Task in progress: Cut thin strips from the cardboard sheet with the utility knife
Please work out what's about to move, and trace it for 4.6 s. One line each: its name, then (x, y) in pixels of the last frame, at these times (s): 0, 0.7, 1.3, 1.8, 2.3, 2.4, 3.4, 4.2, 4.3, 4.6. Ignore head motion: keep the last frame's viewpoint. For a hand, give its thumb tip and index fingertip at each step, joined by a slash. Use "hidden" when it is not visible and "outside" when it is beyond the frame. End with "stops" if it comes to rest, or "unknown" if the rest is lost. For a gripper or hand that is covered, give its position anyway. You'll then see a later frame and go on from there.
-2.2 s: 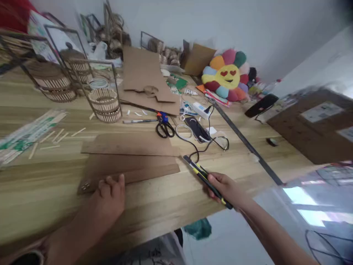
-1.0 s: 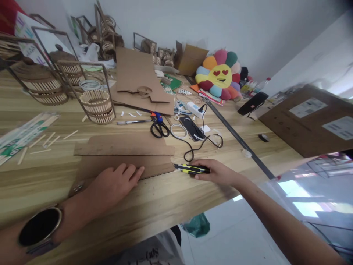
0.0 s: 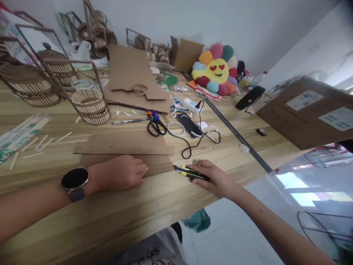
black and yellow utility knife: (193, 174) (191, 180) (193, 179) (192, 180) (188, 172) (188, 172) (188, 181) (190, 170) stops
left hand: (142, 179)/(145, 176) (147, 179)/(161, 173) (146, 178)/(160, 173) (146, 178)/(161, 171) (149, 176)/(160, 166) (149, 175)/(160, 166) (150, 175)/(161, 167) (139, 168)/(149, 162) (139, 168)/(148, 163) (139, 169)/(147, 166)
right hand: (193, 180)/(185, 168) (191, 185)/(184, 171) (194, 185)/(186, 170) (191, 184)/(184, 170) (188, 177)/(181, 163) (188, 177)/(181, 163) (188, 187)/(181, 171) (190, 176)/(184, 163) stops

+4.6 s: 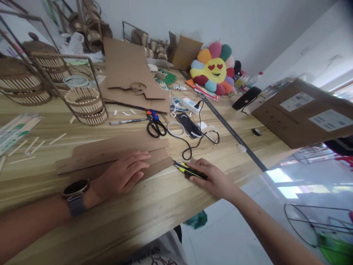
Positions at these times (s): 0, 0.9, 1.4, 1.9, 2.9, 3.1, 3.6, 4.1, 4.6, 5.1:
black and yellow utility knife: (191, 172) (187, 178) (185, 180) (185, 185) (212, 159) (214, 159) (226, 164) (176, 189) (182, 197) (175, 189)
rectangular cardboard sheet: (119, 157) (118, 157) (118, 157) (120, 157) (106, 150) (91, 145) (108, 107) (118, 173) (115, 169) (113, 166)
left hand: (140, 172)/(149, 169) (150, 179)/(159, 170) (150, 178)/(159, 170) (150, 178)/(160, 171) (128, 159)/(144, 152) (127, 142)/(144, 133) (61, 105)/(78, 100) (72, 215)/(92, 228) (132, 203)/(140, 205) (120, 213)/(136, 199)
right hand: (191, 177)/(183, 163) (186, 183)/(180, 167) (184, 185)/(178, 170) (182, 187)/(176, 171) (210, 164)/(199, 153) (210, 160)/(201, 148) (223, 164)/(212, 144) (180, 195)/(170, 180) (188, 202)/(179, 187) (177, 193)/(176, 190)

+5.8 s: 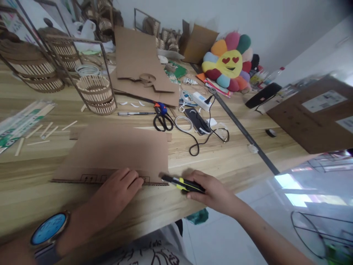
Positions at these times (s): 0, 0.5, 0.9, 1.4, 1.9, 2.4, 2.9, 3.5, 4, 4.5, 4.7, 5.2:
black and yellow utility knife: (188, 185) (203, 192) (191, 189) (185, 201) (183, 200) (181, 199) (181, 181) (181, 182) (183, 180) (181, 182) (183, 177) (182, 181)
rectangular cardboard sheet: (118, 153) (119, 156) (119, 158) (119, 163) (122, 157) (122, 157) (119, 153) stops
left hand: (129, 183)/(139, 186) (135, 184)/(140, 189) (136, 186)/(140, 192) (137, 196)/(138, 203) (147, 185)/(142, 185) (149, 195)/(157, 170) (152, 173)/(155, 156) (153, 172)/(156, 156) (154, 169)/(155, 153) (155, 167)/(156, 152) (155, 165)/(156, 150) (144, 169)/(153, 157)
right hand: (186, 192)/(186, 186) (198, 184)/(196, 189) (194, 194)/(186, 184) (194, 205)/(182, 193) (189, 212)/(183, 189) (185, 211)/(179, 188) (185, 189)/(178, 172) (185, 190)/(179, 173) (187, 187)/(182, 171) stops

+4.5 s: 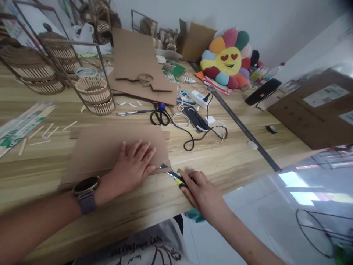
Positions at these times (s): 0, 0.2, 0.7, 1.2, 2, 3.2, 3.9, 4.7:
black and yellow utility knife: (179, 179) (181, 174) (180, 178) (179, 178) (180, 171) (170, 178) (158, 181) (155, 188)
rectangular cardboard sheet: (119, 153) (119, 154) (120, 152) (121, 152) (120, 163) (120, 163) (116, 166) (115, 164)
left hand: (153, 164)/(155, 150) (154, 162)/(154, 148) (142, 167)/(151, 155) (143, 167)/(151, 155) (144, 174)/(158, 155) (139, 182)/(174, 158) (126, 184)/(165, 165) (128, 184)/(165, 165)
right hand: (183, 186)/(180, 171) (184, 182)/(181, 168) (183, 184)/(180, 169) (182, 186)/(180, 172) (180, 176)/(177, 164) (171, 186)/(171, 171) (161, 190)/(161, 173) (157, 193)/(157, 177)

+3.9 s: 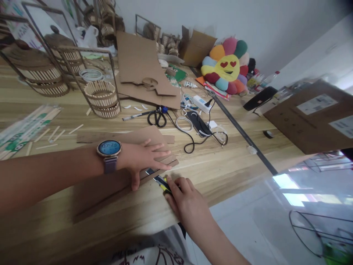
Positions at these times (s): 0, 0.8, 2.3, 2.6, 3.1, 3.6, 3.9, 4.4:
black and yellow utility knife: (164, 185) (160, 193) (141, 205) (138, 206) (131, 210) (124, 212) (119, 212) (111, 222)
left hand: (133, 189)/(170, 169) (135, 189)/(170, 170) (152, 175)/(171, 170) (152, 175)/(171, 169) (155, 177)/(171, 169) stops
right hand: (167, 194)/(167, 177) (164, 198)/(164, 181) (148, 206)/(147, 189) (146, 209)/(144, 191) (142, 215)/(139, 196) (137, 215)/(133, 197) (136, 218)/(129, 199) (126, 226)/(122, 207)

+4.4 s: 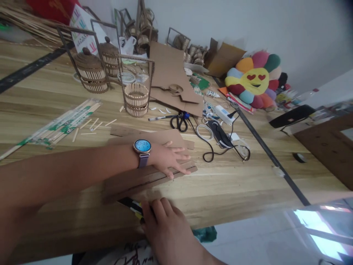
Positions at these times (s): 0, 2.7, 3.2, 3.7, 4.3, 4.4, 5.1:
black and yellow utility knife: (137, 211) (247, 192) stops
rectangular cardboard sheet: (146, 164) (145, 165) (143, 152) (140, 134) (147, 147) stops
black smartphone: (220, 135) (220, 135) (220, 135) (220, 135) (219, 132) (218, 131) (227, 128)
left hand: (172, 179)/(189, 175) (171, 169)/(186, 164) unknown

